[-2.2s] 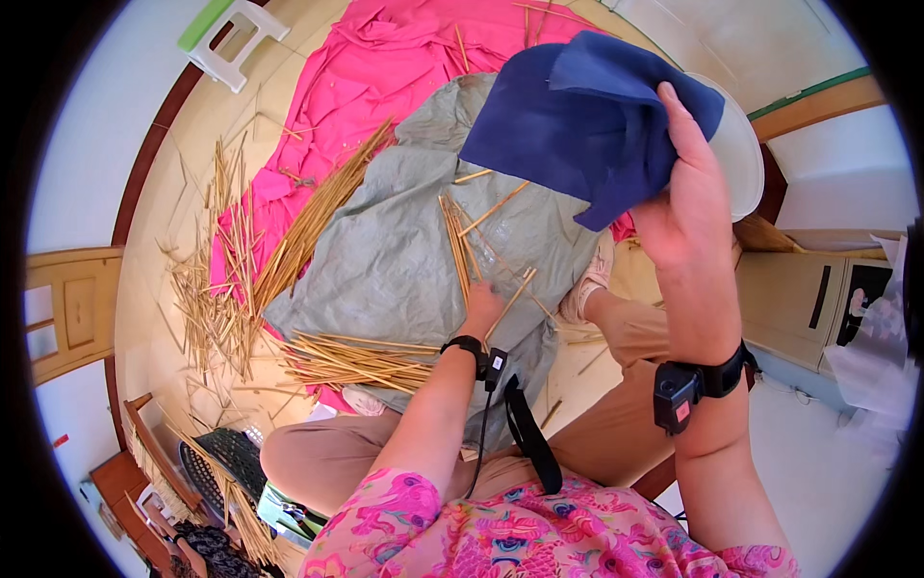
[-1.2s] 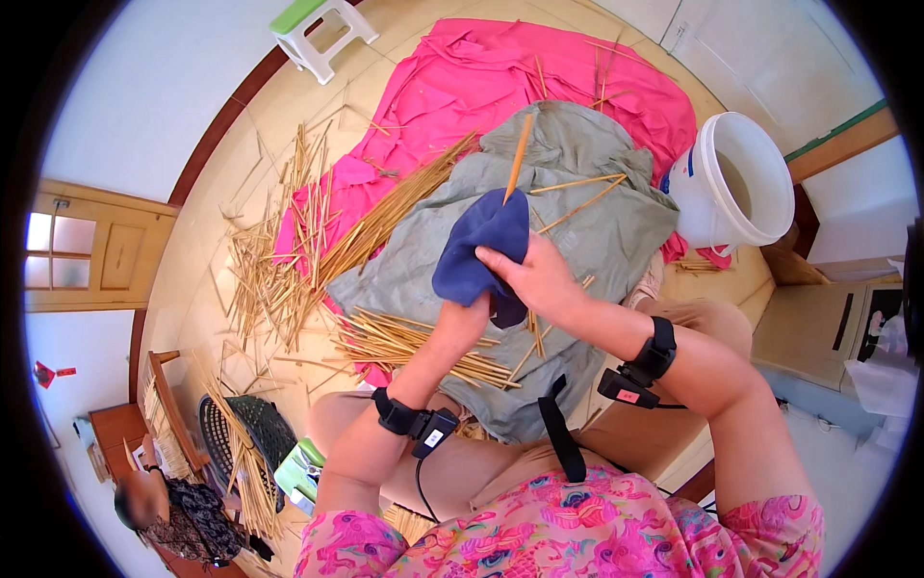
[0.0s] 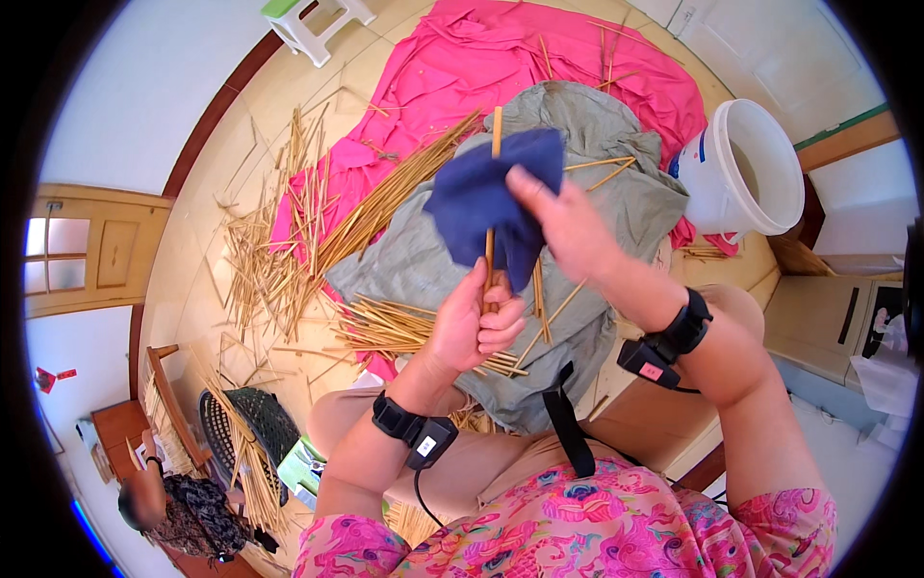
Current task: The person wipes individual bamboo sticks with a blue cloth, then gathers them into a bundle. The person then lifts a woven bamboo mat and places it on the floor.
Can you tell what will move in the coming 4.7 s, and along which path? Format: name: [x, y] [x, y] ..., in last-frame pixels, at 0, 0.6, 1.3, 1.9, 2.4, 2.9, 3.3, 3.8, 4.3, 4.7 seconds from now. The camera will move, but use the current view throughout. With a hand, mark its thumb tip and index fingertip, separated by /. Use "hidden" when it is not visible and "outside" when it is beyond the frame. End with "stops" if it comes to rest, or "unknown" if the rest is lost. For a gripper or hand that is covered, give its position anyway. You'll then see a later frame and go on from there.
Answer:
blue cloth: [488, 199] [522, 169] [512, 193] [493, 214] [492, 289] [491, 301] [496, 320] [523, 286] [525, 231] [539, 201]
bamboo stick: [492, 207] [530, 217] [529, 221] [518, 181] [483, 265] [485, 271] [426, 250] [356, 235] [416, 324] hidden
left hand: [477, 256]/[487, 303] [516, 264]/[520, 287] [519, 257]/[513, 293] [510, 256]/[518, 273] [445, 213]/[457, 211] [439, 206]/[440, 224] [357, 193]/[360, 210] [283, 228]/[297, 231] [383, 317]/[389, 318] [395, 325]/[400, 330]
right hand: [514, 176]/[497, 179] [542, 132]/[533, 138] [529, 154]/[528, 157] [501, 198]/[500, 196] [487, 290]/[483, 274] [473, 281]/[474, 274] [473, 307]/[474, 299] [509, 277]/[519, 257] [516, 213]/[522, 202] [534, 176]/[541, 178]

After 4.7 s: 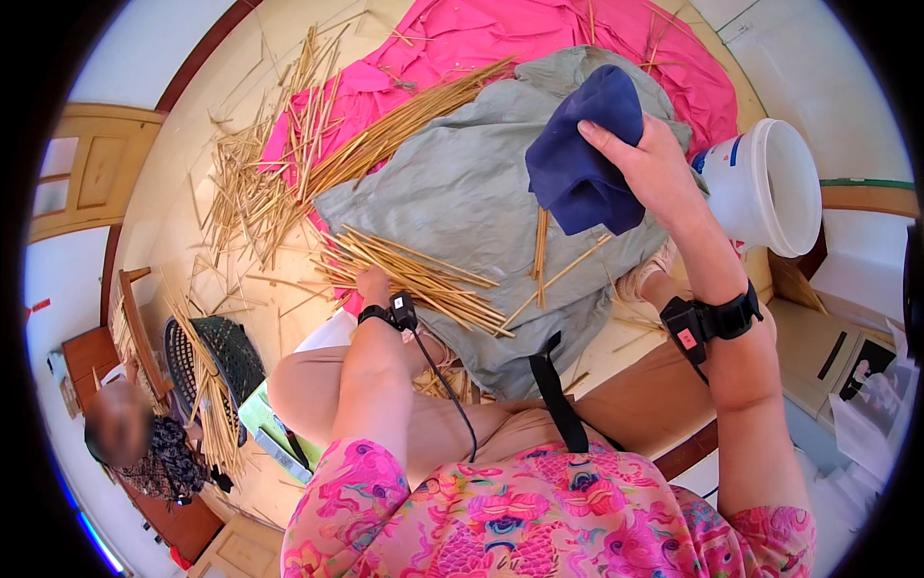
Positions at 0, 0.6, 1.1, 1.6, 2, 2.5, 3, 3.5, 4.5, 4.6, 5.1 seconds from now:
blue cloth: [583, 156] [653, 123] [708, 137] [720, 136] [700, 116] [678, 105] [540, 180] [563, 133] [548, 135] [578, 105] [525, 179]
bamboo stick: hidden [545, 208] [545, 208] [542, 214] [546, 234] [547, 195] [575, 121] [583, 162] [589, 170] [611, 176] [570, 129]
left hand: [375, 266]/[379, 272] [453, 241]/[455, 244] [536, 252]/[523, 247] [534, 260]/[529, 265] [538, 247]/[531, 261] [524, 228]/[527, 248] [526, 219]/[530, 231] [533, 235]/[524, 253] [525, 237]/[496, 291] [537, 251]/[503, 302] [514, 209]/[512, 251]
right hand: [588, 128]/[589, 132] [680, 89]/[669, 90] [764, 114]/[750, 106] [772, 117]/[756, 106] [746, 92]/[725, 89] [720, 76]/[700, 77] [544, 188]/[534, 176] [591, 103]/[583, 103] [592, 92]/[575, 93] [630, 72]/[611, 74] [535, 163]/[524, 158]

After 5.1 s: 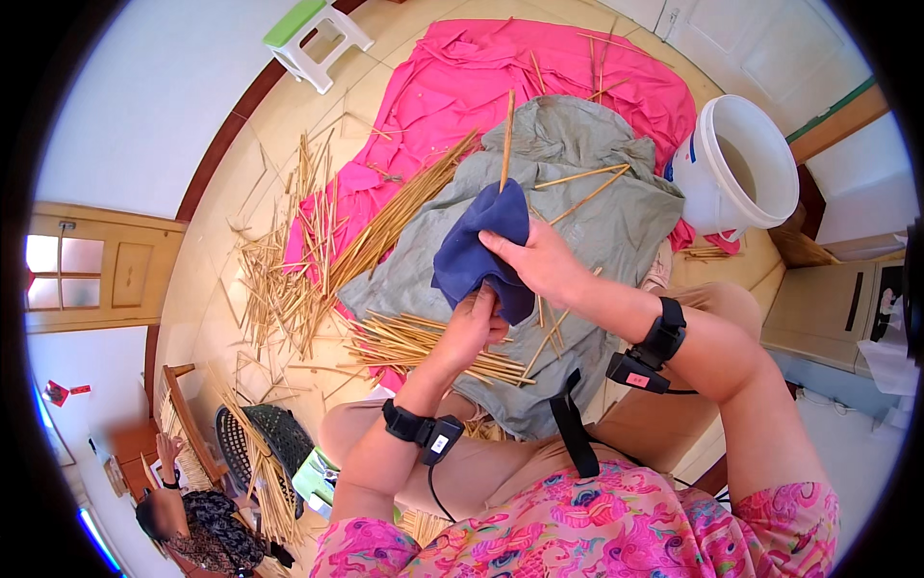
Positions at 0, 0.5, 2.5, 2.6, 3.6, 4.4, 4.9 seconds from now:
blue cloth: [482, 249] [528, 169] [514, 273] [516, 272] [516, 263] [517, 245] [560, 165]
bamboo stick: [501, 199] [531, 224] [401, 350] [404, 348] hidden hidden hidden
left hand: [487, 274]/[495, 308] [519, 300]/[503, 312] [357, 346]/[367, 352] [362, 346]/[372, 351] [421, 339]/[399, 359] [462, 355]/[461, 348] [513, 309]/[508, 311]
right hand: [485, 234]/[479, 232] [546, 136]/[540, 142] [506, 270]/[508, 244] [509, 270]/[511, 244] [515, 262]/[517, 242] [516, 244]/[518, 224] [571, 132]/[569, 132]

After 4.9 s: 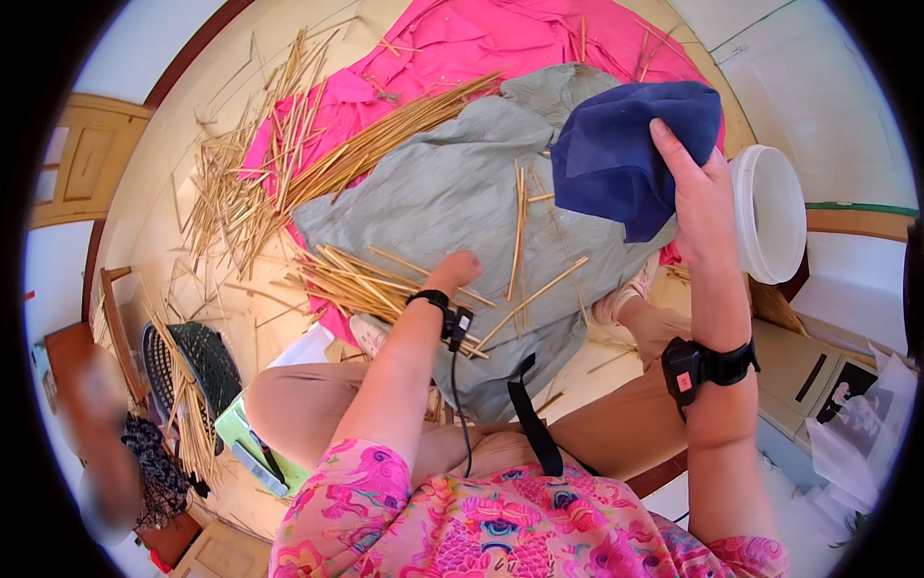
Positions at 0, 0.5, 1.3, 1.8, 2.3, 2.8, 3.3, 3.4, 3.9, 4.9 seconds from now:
blue cloth: [628, 152] [674, 165] [658, 145] [517, 224] [585, 143] [573, 158] [544, 164] [604, 127] [506, 220] [514, 209]
bamboo stick: [517, 234] [517, 234] [512, 226] [552, 152] [583, 197] [574, 199] [555, 199] [586, 199] [553, 167] [557, 164]
left hand: [482, 270]/[474, 269] [522, 281]/[510, 278] [512, 263]/[518, 280] [508, 260]/[509, 280] [522, 299]/[506, 311] [511, 299]/[498, 303] [513, 294]/[502, 302] [517, 298]/[502, 307] [518, 266]/[511, 285] [503, 242]/[508, 261]
right hand: [660, 124]/[650, 121] [746, 149]/[731, 134] [713, 120]/[697, 113] [535, 228]/[526, 213] [636, 111]/[626, 109] [618, 128]/[603, 131] [588, 128]/[577, 134] [647, 99]/[633, 102] [535, 192]/[526, 190] [534, 185]/[525, 182]

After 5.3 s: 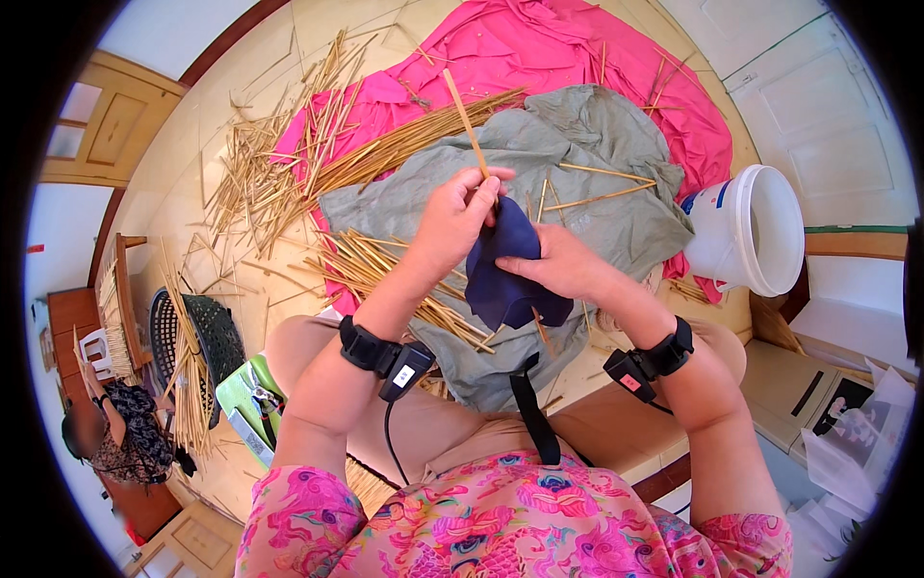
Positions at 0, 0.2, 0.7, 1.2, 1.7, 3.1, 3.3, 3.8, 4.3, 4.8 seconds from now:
blue cloth: [508, 267] [509, 261] [521, 273] [556, 219] [600, 184] [655, 177] [588, 195] [545, 194] [605, 145] [518, 208]
bamboo stick: [495, 210] [489, 196] [412, 183] [393, 257] hidden hidden hidden hidden hidden hidden
pale bamboo stick: [541, 214] [541, 214] [541, 214] [541, 214] [541, 214] [582, 191] [614, 141] [654, 170] [676, 212] [624, 163]
left hand: [499, 180]/[511, 177] [487, 170]/[493, 182] [379, 152]/[390, 160] [338, 240]/[346, 247] [363, 259]/[353, 265] [527, 234]/[526, 244] [517, 222]/[524, 233] [527, 246]/[515, 278] [537, 272]/[507, 312] [513, 242]/[501, 280]
right hand: [503, 261]/[502, 248] [504, 258]/[503, 244] [511, 270]/[519, 252] [552, 214]/[565, 191] [598, 172]/[607, 163] [666, 159]/[667, 156] [591, 187]/[588, 182] [560, 175]/[556, 173] [648, 118]/[633, 119] [533, 194]/[525, 188]

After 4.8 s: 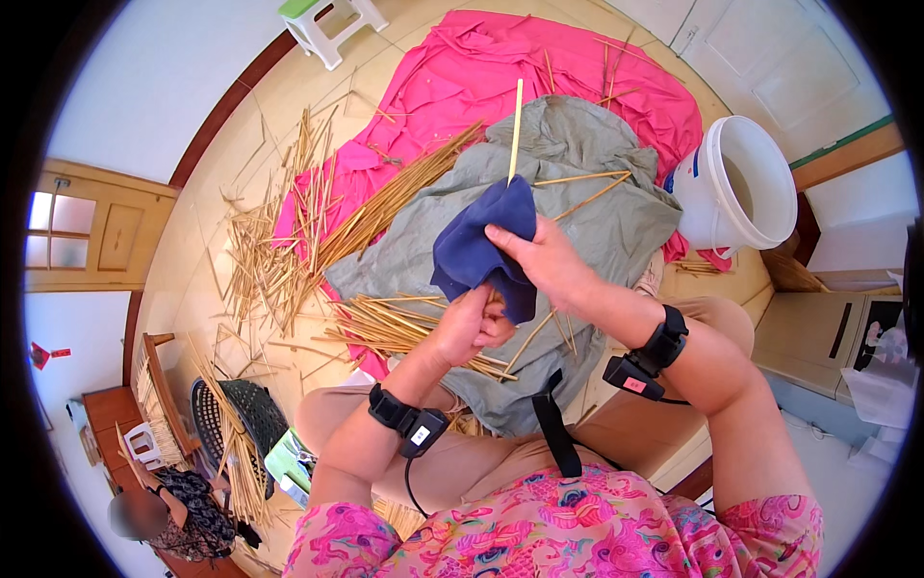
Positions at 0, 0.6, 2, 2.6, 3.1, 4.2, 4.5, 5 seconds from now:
blue cloth: [484, 246] [538, 174] [548, 158] [498, 232] [590, 124] [586, 130] [628, 131] [665, 146]
pale bamboo stick: [508, 195] [543, 223] [485, 201] [515, 212] [539, 242] [417, 309] [422, 298] [422, 298]
left hand: [491, 276]/[488, 314] [517, 290]/[520, 322] [497, 287]/[490, 306] [508, 290]/[499, 299] [511, 311]/[496, 319] [431, 323]/[427, 330] [486, 290]/[482, 293] [446, 292]/[442, 284]
right hand: [492, 229]/[486, 225] [556, 143]/[546, 149] [583, 122]/[571, 128] [508, 201]/[502, 204] [630, 98]/[622, 107] [635, 96]/[622, 97] [681, 104]/[669, 102] [724, 122]/[708, 117]

